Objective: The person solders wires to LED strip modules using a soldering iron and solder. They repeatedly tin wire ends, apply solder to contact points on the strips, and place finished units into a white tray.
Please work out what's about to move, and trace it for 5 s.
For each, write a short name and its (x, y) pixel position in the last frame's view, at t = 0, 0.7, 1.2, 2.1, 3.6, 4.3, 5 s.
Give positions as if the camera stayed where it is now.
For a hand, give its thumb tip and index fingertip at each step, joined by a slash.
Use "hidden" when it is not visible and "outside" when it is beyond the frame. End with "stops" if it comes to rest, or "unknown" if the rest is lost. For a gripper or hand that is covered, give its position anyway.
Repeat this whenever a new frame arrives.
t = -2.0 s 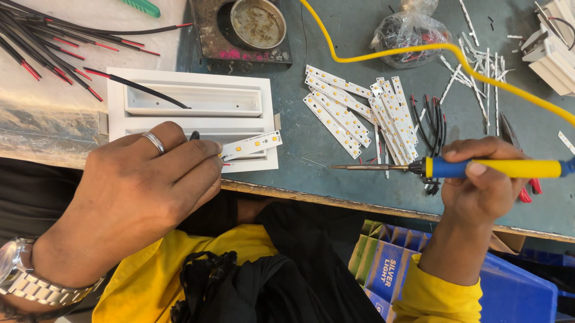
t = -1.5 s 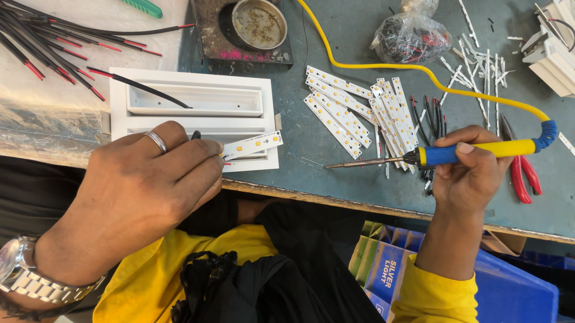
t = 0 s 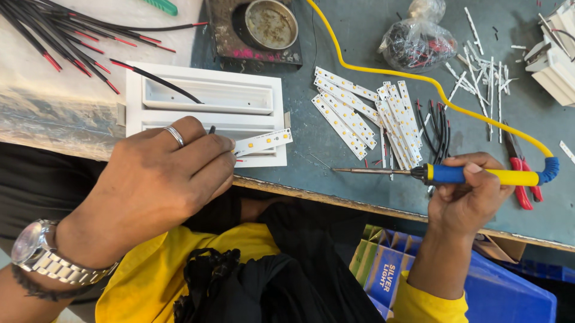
yellow and blue soldering iron: (447, 174) (447, 167) (464, 153) (397, 170) (404, 176) (322, 147) (316, 130)
white LED strip: (252, 144) (260, 147) (268, 149) (270, 152) (276, 161) (271, 164) (262, 166)
black wire with red tip: (212, 130) (223, 133) (231, 136) (241, 137) hidden hidden hidden
left hand: (229, 176)/(224, 158) (234, 176)/(231, 159) (240, 178)/(240, 162) (237, 180)/(237, 171) (242, 185)/(236, 180) (248, 195)/(241, 187) (252, 184)/(254, 171)
right hand: (480, 170)/(463, 174) (478, 162)/(457, 165) (489, 143)/(467, 149) (429, 169)/(420, 169) (438, 182)/(426, 180) (296, 185)/(310, 161) (289, 168)/(301, 148)

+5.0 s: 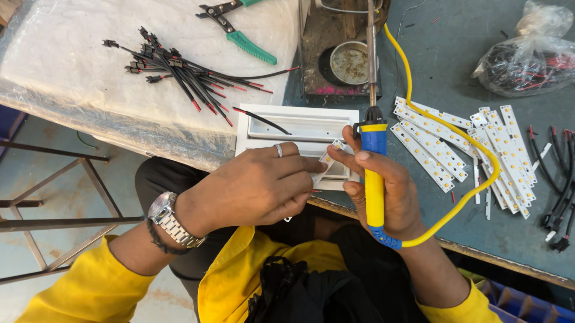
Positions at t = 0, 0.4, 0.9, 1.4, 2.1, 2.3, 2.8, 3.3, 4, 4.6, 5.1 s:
yellow and blue soldering iron: (374, 144) (375, 146) (380, 171) (391, 168) outside (540, 189) (470, 177) (457, 177) (470, 185) (452, 184) (449, 186)
white LED strip: (316, 177) (318, 170) (309, 165) (310, 163) (320, 166) stops
black wire with red tip: hidden hidden (278, 167) (278, 165) (291, 162) (291, 164) stops
left hand: (305, 194)/(307, 181) (303, 187)/(301, 182) (296, 172)/(288, 171) (299, 168)/(291, 167) (305, 168)/(297, 169) (306, 168)/(298, 171) (309, 171)/(302, 174) stops
right hand: (345, 181)/(356, 161) (344, 179)/(360, 157) (349, 188)/(362, 182) (358, 194)/(376, 181) outside outside/(565, 191) (504, 170)/(483, 170) (489, 167)/(475, 172) (513, 176)/(518, 174) (488, 178)/(477, 178) (483, 178)/(468, 178)

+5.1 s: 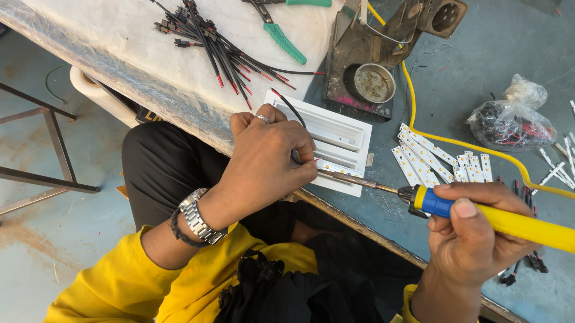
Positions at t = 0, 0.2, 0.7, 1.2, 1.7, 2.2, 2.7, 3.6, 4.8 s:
yellow and blue soldering iron: (437, 204) (450, 203) (437, 199) (456, 203) (480, 176) (398, 141) (385, 163) (409, 209) (395, 162)
white LED strip: (323, 165) (322, 166) (321, 165) (321, 168) (328, 177) (341, 230) (328, 241) (320, 226) (325, 184)
black wire with red tip: (296, 156) (295, 156) (295, 156) (293, 156) (293, 162) (290, 179) (286, 198) (289, 191) (311, 155)
left hand: (309, 165)/(300, 167) (308, 166)/(301, 167) (308, 167)/(299, 167) (307, 169)/(299, 168) (315, 174)/(309, 169) (319, 215)/(327, 203) (313, 224)/(325, 216) (311, 216)/(324, 208) (313, 187)/(312, 181)
right hand: (469, 200)/(454, 200) (483, 202)/(476, 196) (466, 196)/(450, 196) (490, 202)/(479, 205) (490, 213)/(498, 182) (366, 174)/(392, 162) (334, 204)/(375, 185) (343, 204)/(387, 223) (336, 187)/(372, 172)

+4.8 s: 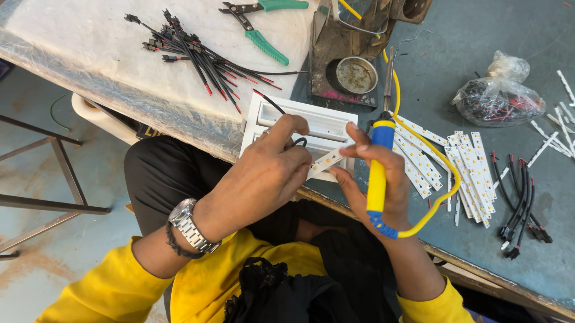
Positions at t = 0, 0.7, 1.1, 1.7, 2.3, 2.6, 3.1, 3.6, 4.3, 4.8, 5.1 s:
yellow and blue soldering iron: (383, 138) (378, 118) (376, 123) (381, 121) (385, 123) (384, 127) (382, 129) (383, 129) (381, 131) stops
black wire with red tip: (301, 141) (300, 137) (292, 152) stops
left hand: (307, 171)/(305, 165) (304, 164)/(303, 160) (299, 161)/(297, 157) (301, 165)/(295, 162) (303, 169)/(296, 168) stops
right hand: (331, 170)/(361, 150) (340, 167)/(359, 132) (331, 166)/(357, 136) (331, 171)/(363, 138) (334, 168)/(369, 139) (334, 171)/(368, 145) (333, 173)/(365, 146) stops

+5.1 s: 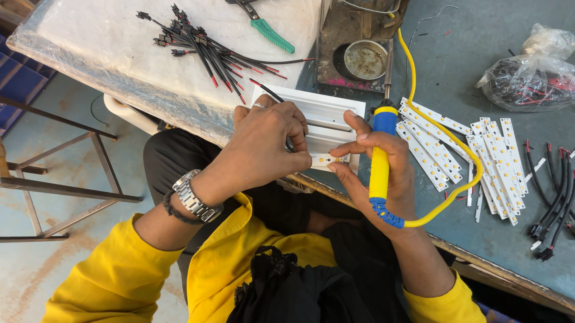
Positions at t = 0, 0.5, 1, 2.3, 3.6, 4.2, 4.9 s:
yellow and blue soldering iron: (385, 124) (409, 140) (551, 208) (400, 224) (404, 222) (387, 222) (485, 229)
right hand: (331, 167)/(362, 139) (371, 170)/(394, 154) outside/(573, 208) (412, 227)/(412, 211) (414, 225)/(411, 212) (398, 224)/(395, 213) (529, 249)/(504, 234)

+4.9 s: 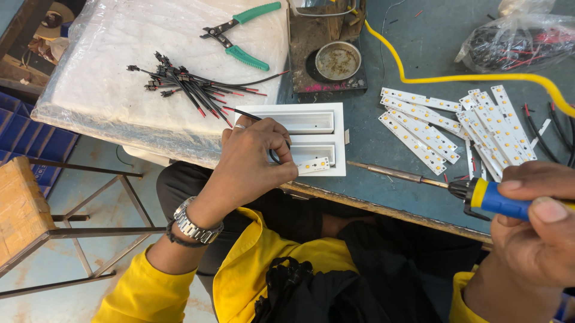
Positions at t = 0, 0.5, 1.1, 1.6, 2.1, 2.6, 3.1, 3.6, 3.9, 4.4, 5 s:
yellow and blue soldering iron: (500, 199) (548, 165) (514, 148) (388, 121) (362, 110) (357, 118) (400, 37) outside outside stops
white LED strip: (301, 168) (286, 187) stops
black wire with red tip: (274, 156) (308, 188) stops
black wire with red tip: (246, 115) (252, 112) (269, 99) (316, 122) (309, 123) (306, 119) (300, 125) (295, 123) (297, 124) (303, 126) (304, 129)
left hand: (289, 172)/(280, 170) (242, 125)/(227, 110) (274, 111)/(275, 98) (315, 128)/(314, 126) (310, 132)/(309, 126) (307, 126)/(304, 123) (302, 130)/(299, 126) (297, 129)/(296, 124) (298, 132)/(300, 124) (299, 131)/(299, 127) (302, 137)/(300, 132)
right hand: (551, 212)/(521, 201) outside/(554, 178) (520, 174)/(539, 151) (363, 157)/(389, 141) (345, 150)/(365, 131) (337, 159)/(356, 138) (443, 66)/(445, 43) outside (400, 22)/(394, 6) (323, 133)/(320, 123) (319, 129)/(326, 128)

